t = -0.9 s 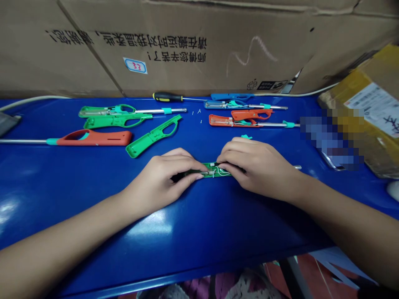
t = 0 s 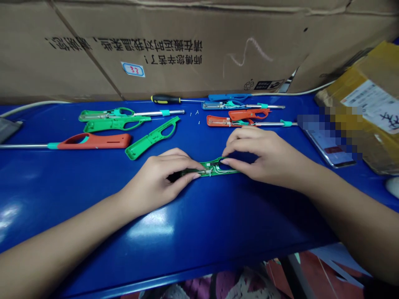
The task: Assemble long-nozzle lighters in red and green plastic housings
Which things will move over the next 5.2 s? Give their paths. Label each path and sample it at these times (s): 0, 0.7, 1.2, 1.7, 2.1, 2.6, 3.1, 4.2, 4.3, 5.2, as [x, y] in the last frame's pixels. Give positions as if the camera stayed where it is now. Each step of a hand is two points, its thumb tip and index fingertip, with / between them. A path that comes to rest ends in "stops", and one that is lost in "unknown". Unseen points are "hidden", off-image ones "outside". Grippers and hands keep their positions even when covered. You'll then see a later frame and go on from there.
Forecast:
open green lighter body with metal nozzle: [215, 168] [215, 168] [218, 169] [216, 166] [218, 166] [213, 167] [212, 170] [223, 169] [228, 168] [227, 171]
small teal trigger piece: [243, 137] [243, 137] [243, 137] [243, 137] [243, 137] [243, 137] [243, 137] [245, 139] [242, 140] [231, 159]
left hand: [200, 177]/[209, 170] [200, 176]/[209, 171] [198, 181]/[210, 173] [195, 178]/[207, 168] [195, 178]/[204, 168] [195, 179]/[203, 164] [197, 179]/[205, 165] [193, 184]/[210, 177] [197, 188]/[220, 177] [196, 184]/[218, 176]
right hand: [224, 162]/[224, 161] [221, 163]/[222, 166] [230, 168]/[234, 170] [223, 168]/[234, 163] [214, 173]/[211, 161] [208, 180]/[194, 171] [203, 176]/[204, 172] [238, 146]/[241, 147] [243, 141]/[241, 136] [235, 163]/[228, 162]

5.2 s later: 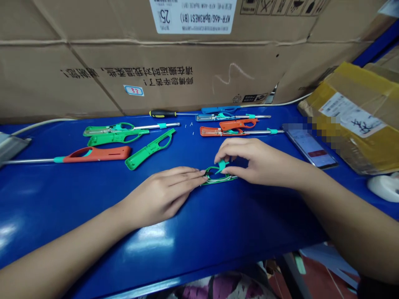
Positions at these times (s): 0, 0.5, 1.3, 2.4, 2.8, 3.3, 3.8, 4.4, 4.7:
open green lighter body with metal nozzle: [218, 177] [211, 177] [214, 177] [218, 177] [215, 177] [211, 177] stops
small teal trigger piece: [221, 166] [213, 172] [210, 162] [214, 171] [214, 173] [214, 173] [213, 172] [212, 173] [209, 174]
left hand: [190, 191]/[210, 182] [191, 191]/[207, 182] [194, 192]/[206, 180] [212, 177]/[213, 170] [212, 179]/[213, 174] stops
right hand: [225, 169]/[219, 169] [217, 176]/[210, 171] [209, 159]/[212, 158] [224, 172]/[222, 174] [222, 177]/[215, 175] [226, 174]/[217, 175] [225, 172]/[220, 176] [222, 175]/[219, 178] [218, 177]/[217, 180]

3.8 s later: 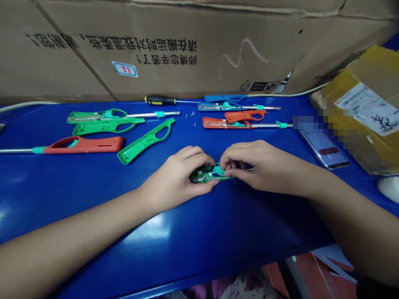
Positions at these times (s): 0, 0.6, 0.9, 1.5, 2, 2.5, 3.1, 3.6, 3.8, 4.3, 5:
left hand: [216, 180]/[216, 169] [216, 180]/[216, 170] [216, 180]/[215, 171] [214, 178]/[215, 170] [211, 180]/[213, 172] [212, 181]/[215, 176] [209, 183]/[218, 178] [210, 181]/[218, 177] stops
right hand: [231, 170]/[225, 174] [227, 173]/[224, 176] [223, 175]/[221, 178] [232, 173]/[231, 179] [228, 174]/[235, 180] [229, 173]/[234, 179] [231, 172]/[237, 178] [230, 173]/[236, 178] [230, 173]/[235, 178] [229, 174]/[235, 179] [233, 173]/[233, 178]

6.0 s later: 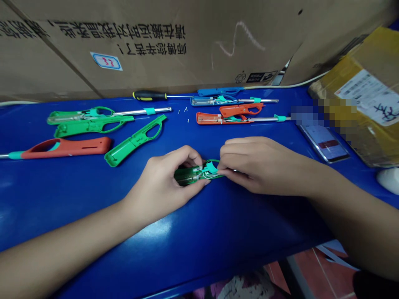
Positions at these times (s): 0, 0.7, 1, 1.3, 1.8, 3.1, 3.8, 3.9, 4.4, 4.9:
left hand: [206, 178]/[200, 169] [205, 179]/[206, 168] [206, 179]/[209, 168] [209, 181]/[216, 170] [208, 186]/[217, 170] [209, 176]/[216, 164] [208, 177]/[208, 164] [207, 177]/[208, 166] [208, 178]/[206, 169] [209, 178]/[207, 172]
right hand: [221, 170]/[229, 176] [221, 172]/[225, 178] [221, 173]/[225, 179] [224, 173]/[227, 180] [219, 174]/[223, 173] [223, 171]/[229, 166] [229, 174]/[227, 170] [229, 175]/[226, 171] [219, 178]/[218, 177] [214, 177]/[217, 177]

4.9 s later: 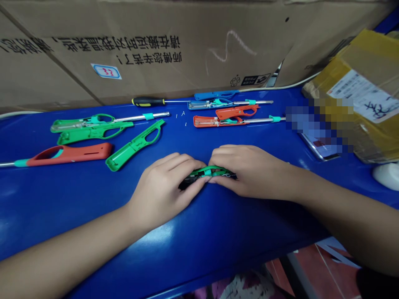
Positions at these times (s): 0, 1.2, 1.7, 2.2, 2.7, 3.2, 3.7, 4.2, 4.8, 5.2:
open green lighter body with metal nozzle: [211, 173] [207, 160] [206, 162] [206, 162] [207, 163] [207, 165] [206, 165] stops
small teal trigger piece: [208, 172] [204, 159] [203, 161] [203, 160] [203, 162] [203, 163] [203, 164] [203, 165] [206, 166] [207, 165]
left hand: [207, 180]/[205, 173] [201, 169]/[203, 155] [197, 167]/[202, 155] [198, 166]/[202, 154] [198, 166]/[204, 156] [200, 169]/[205, 156] [198, 170]/[205, 157] [195, 174]/[206, 160] [196, 179]/[210, 159] [197, 179]/[210, 160]
right hand: [212, 178]/[215, 178] [209, 163]/[201, 150] [219, 161]/[215, 155] [216, 163]/[214, 157] [221, 168]/[214, 160] [227, 165]/[219, 164] [223, 165]/[214, 162] [207, 171]/[205, 163] stops

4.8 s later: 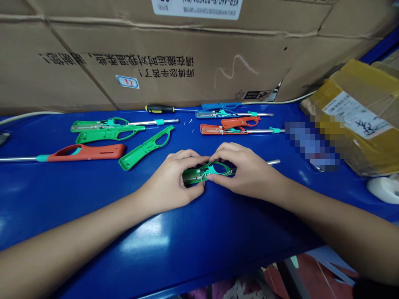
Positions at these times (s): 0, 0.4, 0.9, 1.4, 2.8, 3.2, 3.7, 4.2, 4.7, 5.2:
open green lighter body with metal nozzle: [212, 171] [213, 172] [214, 171] [215, 172] [215, 173] [209, 175] [203, 179] [202, 179] [206, 184] [206, 184]
small teal trigger piece: [211, 169] [212, 169] [213, 169] [214, 170] [213, 172] [210, 172] [203, 175] [200, 178] [203, 179] hidden
green housing cover half: [146, 148] [146, 148] [146, 148] [146, 148] [146, 148] [146, 146] [153, 146] [174, 159] [192, 171] [195, 177]
left hand: [202, 181]/[215, 164] [202, 181]/[215, 164] [204, 181]/[214, 161] [206, 177]/[215, 161] [201, 166]/[208, 151] [154, 153]/[149, 133] [160, 152]/[162, 137] [180, 165]/[182, 148] [177, 177]/[191, 160] [187, 187]/[191, 170]
right hand: [210, 176]/[210, 167] [210, 173]/[212, 166] [218, 174]/[209, 165] [226, 173]/[222, 167] [227, 179]/[214, 162] [217, 179]/[210, 163] [205, 179]/[202, 172] [202, 174]/[201, 160] [217, 167]/[217, 164] [230, 178]/[230, 174]

